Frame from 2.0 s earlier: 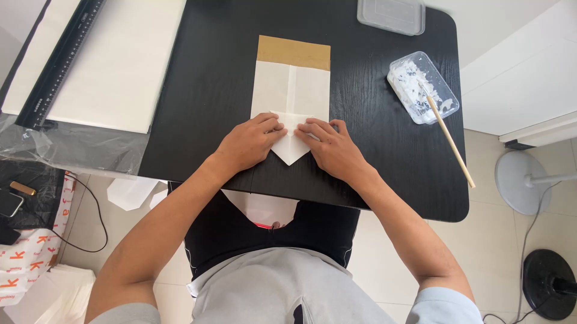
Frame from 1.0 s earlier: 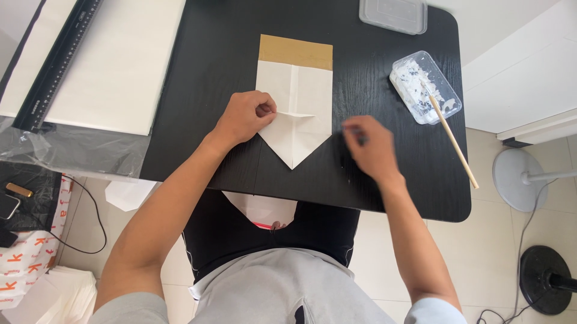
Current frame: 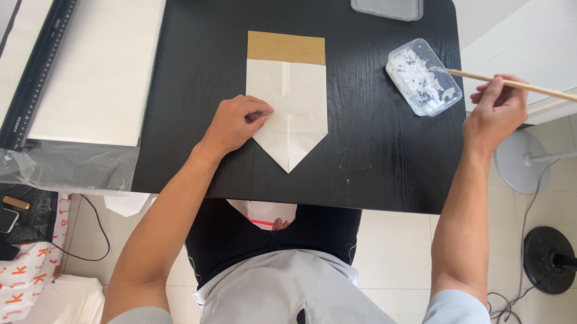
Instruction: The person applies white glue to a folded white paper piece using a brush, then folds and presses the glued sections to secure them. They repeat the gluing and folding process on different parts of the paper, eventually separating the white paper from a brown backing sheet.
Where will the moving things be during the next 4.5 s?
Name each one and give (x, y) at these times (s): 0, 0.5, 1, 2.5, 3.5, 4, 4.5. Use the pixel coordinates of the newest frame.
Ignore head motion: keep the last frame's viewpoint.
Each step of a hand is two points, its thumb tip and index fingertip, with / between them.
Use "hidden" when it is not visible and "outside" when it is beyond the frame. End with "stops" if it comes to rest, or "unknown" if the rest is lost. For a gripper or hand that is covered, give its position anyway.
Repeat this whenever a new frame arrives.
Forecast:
long wooden-handled brush: (512, 84) (516, 72) (509, 71) (503, 87) (473, 104) (490, 79) (456, 72)
clear plastic tub of white glue: (424, 77) (424, 77) (424, 77) (423, 77) (404, 74) stops
right hand: (500, 78)/(496, 75) (494, 70)/(489, 70) (519, 66)/(516, 66) (497, 81)/(496, 79) (453, 91)/(450, 90) (478, 68)/(474, 76) (429, 71)/(429, 74)

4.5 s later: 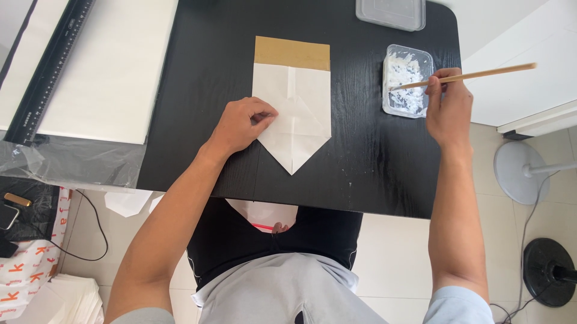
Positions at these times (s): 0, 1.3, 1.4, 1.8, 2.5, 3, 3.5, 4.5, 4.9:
long wooden-handled brush: (460, 77) (488, 46) (476, 47) (485, 44) (477, 49) (471, 53) (468, 51) (482, 62) (436, 106)
right hand: (433, 77)/(433, 80) (456, 59)/(464, 50) (449, 60)/(454, 54) (459, 52)/(461, 47) (451, 52)/(454, 49) (444, 51)/(446, 50) (440, 48)/(443, 50) (495, 62)/(490, 60) (451, 105)/(444, 107)

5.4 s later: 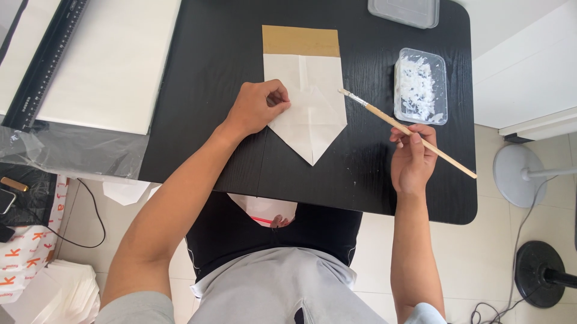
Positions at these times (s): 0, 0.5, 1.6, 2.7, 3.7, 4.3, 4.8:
long wooden-handled brush: (408, 132) (403, 134) (384, 141) (375, 142) (373, 143) (365, 146) (368, 143)
right hand: (416, 133)/(414, 129) (409, 134)/(407, 131) (384, 140)/(381, 133) (372, 138)/(368, 134) (367, 139)/(368, 136) (358, 141)/(360, 136) (360, 139)/(360, 134)

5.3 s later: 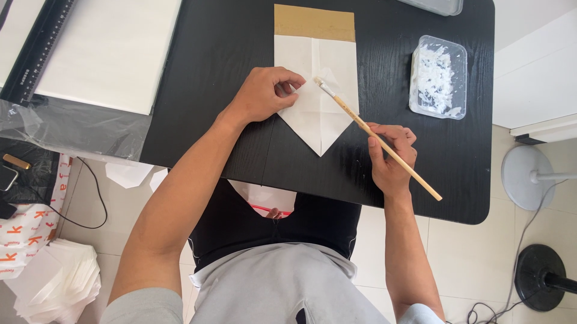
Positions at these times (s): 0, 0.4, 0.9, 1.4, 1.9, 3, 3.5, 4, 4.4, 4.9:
long wooden-handled brush: (378, 139) (375, 142) (368, 142) (369, 141) (377, 136) (440, 120) (538, 77) (527, 69) (523, 71) (517, 72)
right hand: (369, 132)/(370, 129) (364, 132)/(365, 130) (358, 136)/(360, 131) (359, 133)/(362, 128) (371, 130)/(372, 125) (443, 118)/(436, 111) (524, 71)/(521, 68) (498, 69)/(496, 65) (491, 68)/(491, 66) (491, 67)/(489, 63)

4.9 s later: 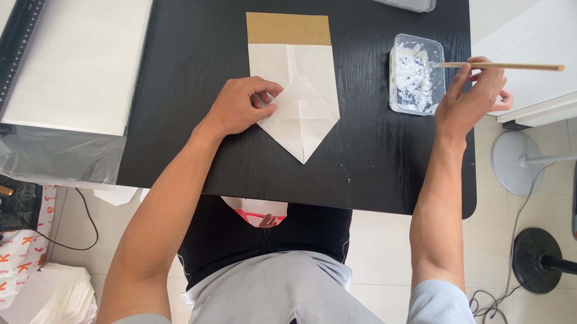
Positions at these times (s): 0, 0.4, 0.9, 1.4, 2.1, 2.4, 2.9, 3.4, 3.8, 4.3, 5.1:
long wooden-handled brush: (495, 66) (504, 74) (495, 74) (453, 58) (420, 62) (418, 64) (419, 65) (418, 64) (416, 66) (416, 66) (411, 67)
right hand: (469, 62)/(467, 59) (499, 71)/(498, 65) (503, 74)/(491, 72) (450, 55)/(438, 61) (399, 63)/(395, 65) (396, 64)/(391, 66) (395, 64)/(392, 67) (393, 65)/(390, 66) (392, 65)/(387, 67) (394, 64)/(382, 72) (391, 63)/(378, 73)

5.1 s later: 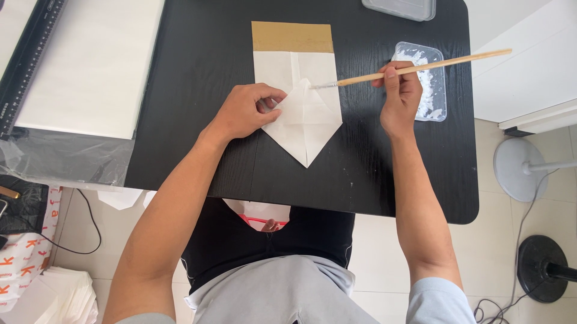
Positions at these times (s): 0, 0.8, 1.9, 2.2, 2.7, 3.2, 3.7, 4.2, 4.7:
long wooden-handled brush: (411, 69) (412, 69) (413, 71) (423, 67) (413, 87) (375, 141) (373, 138) (365, 144) (364, 147)
right hand: (391, 66)/(379, 75) (393, 66)/(380, 74) (394, 68)/(381, 76) (399, 68)/(387, 78) (396, 75)/(394, 83) (361, 132)/(359, 129) (364, 129)/(364, 130) (350, 133)/(352, 133) (346, 134)/(347, 134)

